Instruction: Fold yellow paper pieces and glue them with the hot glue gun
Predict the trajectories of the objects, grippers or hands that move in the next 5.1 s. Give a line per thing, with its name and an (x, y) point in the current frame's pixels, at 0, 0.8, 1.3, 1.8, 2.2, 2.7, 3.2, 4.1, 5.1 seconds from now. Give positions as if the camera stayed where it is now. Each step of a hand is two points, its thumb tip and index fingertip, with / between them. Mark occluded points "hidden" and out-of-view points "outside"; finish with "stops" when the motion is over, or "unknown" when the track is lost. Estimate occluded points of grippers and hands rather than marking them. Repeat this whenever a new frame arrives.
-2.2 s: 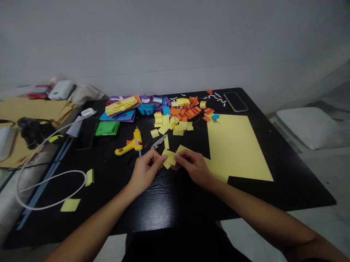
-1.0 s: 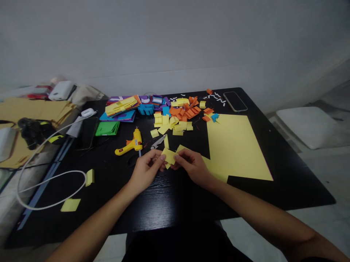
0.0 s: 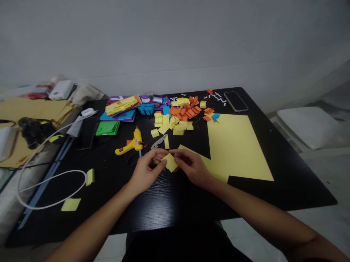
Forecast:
left hand: (168, 160)/(169, 154) (169, 160)/(167, 156) (168, 161)/(169, 155) (170, 161)/(166, 158) (170, 162)/(166, 161) (170, 164)/(163, 156) (169, 164)/(173, 157) (169, 163)/(174, 160) (167, 165)/(171, 161)
right hand: (173, 160)/(168, 153) (171, 163)/(168, 154) (170, 168)/(168, 154) (170, 163)/(173, 162) (169, 163)/(171, 163) (169, 164)/(172, 164) (172, 156)/(174, 157) (170, 159)/(174, 160) (171, 159)/(172, 161)

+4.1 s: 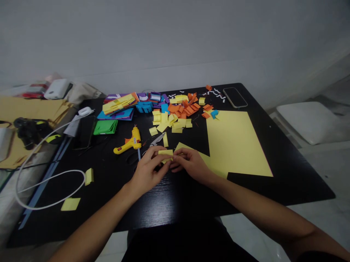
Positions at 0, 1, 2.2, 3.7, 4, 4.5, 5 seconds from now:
left hand: (168, 161)/(173, 158) (166, 163)/(170, 159) (169, 161)/(163, 144) (168, 158)/(168, 162) (168, 158)/(168, 162) (167, 157)/(168, 161) (169, 156)/(166, 153)

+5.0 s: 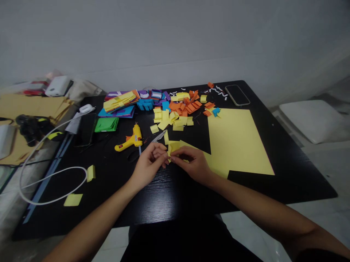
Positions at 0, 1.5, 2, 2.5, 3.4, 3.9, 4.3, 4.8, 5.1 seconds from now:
small folded yellow paper piece: (172, 149) (173, 160) (171, 164) (170, 165) (169, 163) (171, 163) (171, 164) (169, 168) (167, 169)
left hand: (170, 154)/(167, 151) (171, 160)/(172, 158) (169, 156)/(168, 156) (171, 157)/(168, 157) (168, 156)/(168, 154) (169, 156)/(170, 154) (169, 157)/(170, 159) (171, 160)/(170, 164) (170, 163)/(170, 167)
right hand: (171, 157)/(171, 158) (175, 158)/(174, 157) (174, 166)/(169, 153) (172, 157)/(170, 156) (174, 161)/(171, 157) (173, 162)/(171, 157) (173, 161)/(169, 157) (172, 163)/(168, 160) (171, 166)/(167, 163)

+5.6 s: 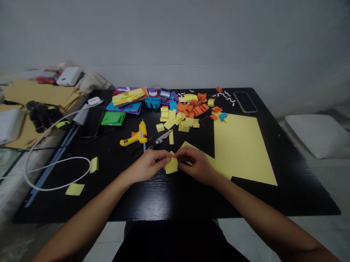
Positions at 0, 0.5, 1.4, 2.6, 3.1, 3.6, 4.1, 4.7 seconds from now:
small folded yellow paper piece: (171, 166) (171, 167) (170, 162) (165, 178) (164, 177) (169, 161) (174, 156) (171, 155)
left hand: (172, 159)/(175, 163) (174, 161)/(172, 164) (171, 155)/(169, 154) (170, 155)/(173, 157) (169, 154)/(172, 155) (171, 156)/(173, 151) stops
right hand: (176, 163)/(173, 159) (175, 165)/(173, 162) (178, 165)/(176, 158) (173, 167)/(174, 163) (168, 175)/(162, 169) (172, 161)/(171, 162) (176, 154)/(181, 152) (176, 157)/(174, 149)

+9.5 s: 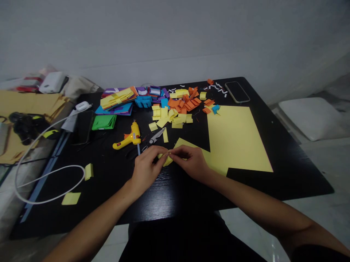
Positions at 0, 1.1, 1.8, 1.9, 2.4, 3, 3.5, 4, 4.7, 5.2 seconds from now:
small folded yellow paper piece: (166, 158) (173, 160) (166, 155) (165, 155) (166, 158) (166, 157) stops

